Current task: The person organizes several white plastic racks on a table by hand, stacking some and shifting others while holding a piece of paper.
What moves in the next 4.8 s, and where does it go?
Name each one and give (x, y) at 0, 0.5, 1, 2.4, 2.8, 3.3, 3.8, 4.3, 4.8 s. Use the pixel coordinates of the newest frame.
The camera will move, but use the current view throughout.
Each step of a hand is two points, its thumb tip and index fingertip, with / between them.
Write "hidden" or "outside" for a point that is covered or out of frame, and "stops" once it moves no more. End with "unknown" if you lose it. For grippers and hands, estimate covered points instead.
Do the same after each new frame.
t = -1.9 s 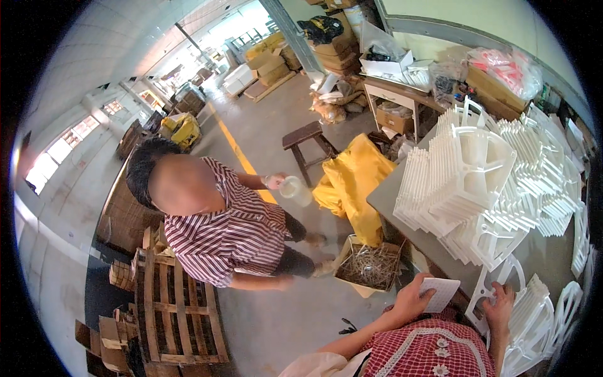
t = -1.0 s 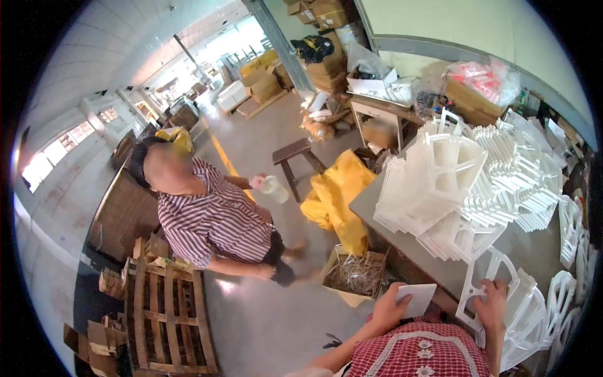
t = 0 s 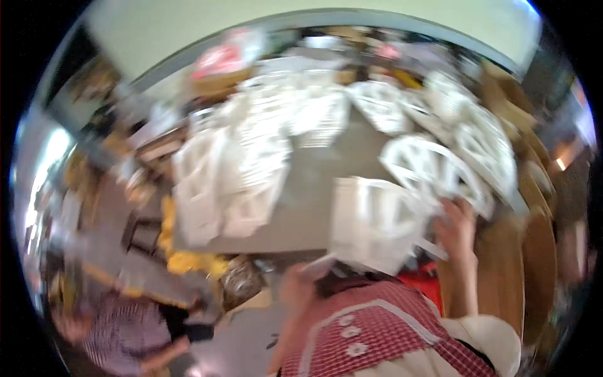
white piece of paper: (318, 269) (320, 275) (315, 278) (316, 280) (318, 280) (318, 282) (322, 280) (321, 281) hidden
single white plastic rack: (429, 188) (415, 212) (397, 224) hidden hidden hidden hidden hidden hidden
left hand: (310, 274)/(304, 267) (308, 277)/(303, 272) (305, 280)/(301, 275) (305, 282)/(300, 277) (306, 282)/(300, 276) (306, 284)/(301, 278) (310, 282)/(305, 276) (309, 282)/(303, 277) (325, 286)/(334, 268)
right hand: (441, 221)/(444, 200) (410, 246)/(409, 230) (389, 248)/(390, 237) (408, 242)/(398, 247) (407, 241)/(398, 244) (407, 240)/(399, 241) (409, 243)/(402, 247) stops

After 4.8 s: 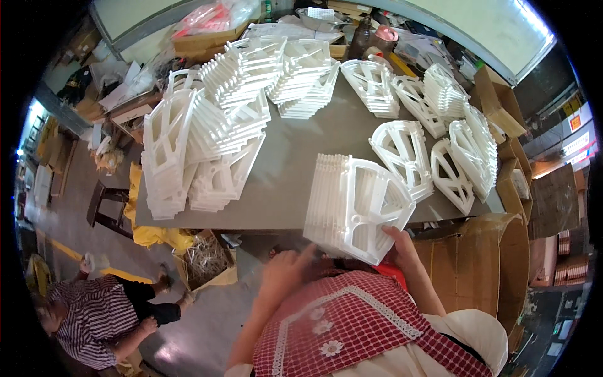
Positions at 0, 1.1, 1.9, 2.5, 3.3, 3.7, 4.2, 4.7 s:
white piece of paper: hidden hidden (304, 257) (282, 258) (287, 249) (275, 274) (307, 253) (338, 249)
stack of white plastic racks: (356, 207) (356, 208) (353, 205) (325, 188) (320, 175) stops
left hand: (300, 265)/(309, 246) (309, 264)/(327, 240) (297, 254)/(291, 225) (276, 249)/(270, 217) (280, 244)/(264, 218) (266, 273)/(263, 268) (305, 253)/(298, 238) (339, 256)/(330, 237)
right hand: (386, 228)/(377, 227) (385, 229)/(379, 229) (373, 229)/(366, 224) (342, 213)/(336, 203) (347, 192)/(334, 187) (347, 240)/(335, 231) (368, 240)/(355, 234) (369, 237)/(372, 238)

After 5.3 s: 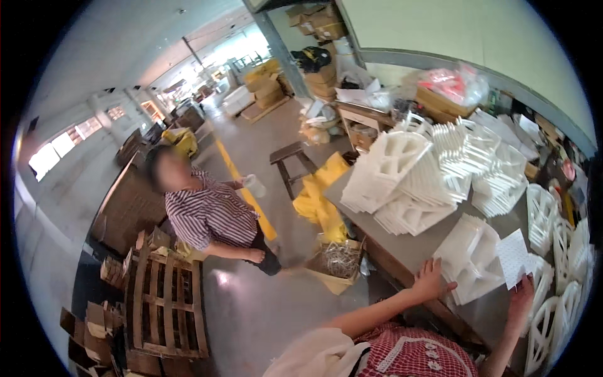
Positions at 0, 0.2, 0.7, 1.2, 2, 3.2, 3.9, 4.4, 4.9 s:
white piece of paper: (514, 257) (500, 235) (449, 228) stops
left hand: (454, 286)/(438, 259) (454, 287)/(435, 259) (448, 287)/(434, 262) (452, 277)/(431, 251) (433, 261)/(440, 241) (435, 253)/(454, 233) (446, 248)/(458, 224) (443, 258)/(437, 238) (461, 269)/(443, 238)
right hand: (525, 276)/(524, 267) (515, 250)/(514, 241) (483, 267)/(482, 257) (488, 292)/(476, 291) (494, 303)/(485, 294) (483, 303)/(485, 298) (484, 301)/(485, 296) (488, 301)/(488, 293) (478, 283)/(476, 279)

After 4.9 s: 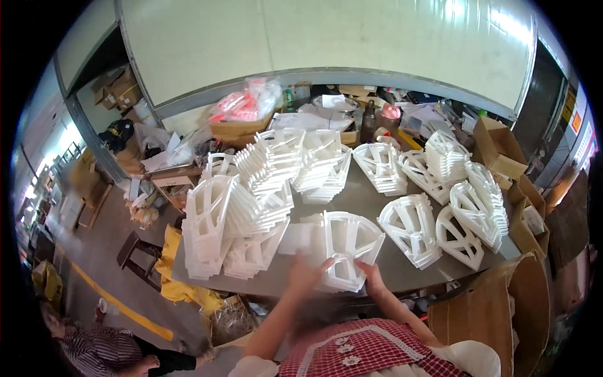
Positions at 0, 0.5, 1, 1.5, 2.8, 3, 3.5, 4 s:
stack of white plastic racks: (343, 249) (355, 288) (361, 297) (327, 331) (148, 369) (144, 375) (113, 371) (91, 332)
left hand: (332, 263)/(297, 250) (344, 310)/(306, 289) (351, 319)/(320, 308) (327, 362)/(289, 354) outside outside outside (90, 340)/(95, 344)
right hand: (358, 261)/(354, 258) (376, 303)/(363, 303) (383, 327)/(369, 316) (353, 359)/(341, 348) (169, 373)/(167, 369) (156, 375)/(158, 375) (127, 376)/(132, 375) (101, 337)/(105, 337)

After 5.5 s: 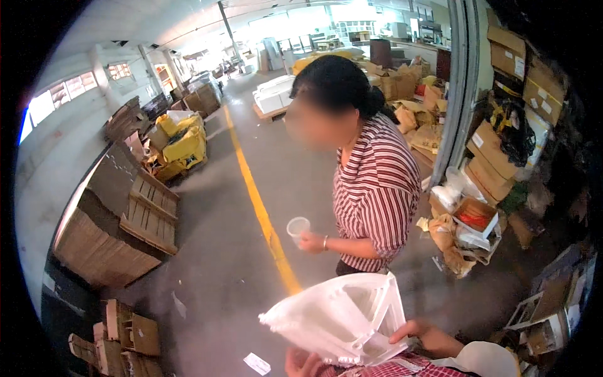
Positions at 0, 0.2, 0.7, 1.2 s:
stack of white plastic racks: (341, 319) (313, 307) (329, 264) (381, 219)
left hand: (313, 354)/(306, 348) (291, 346)/(284, 338) (294, 285)/(294, 276) (335, 205)/(335, 198)
right hand: (401, 345)/(396, 339) (374, 337)/(374, 326) (378, 286)/(373, 287) (425, 231)/(416, 228)

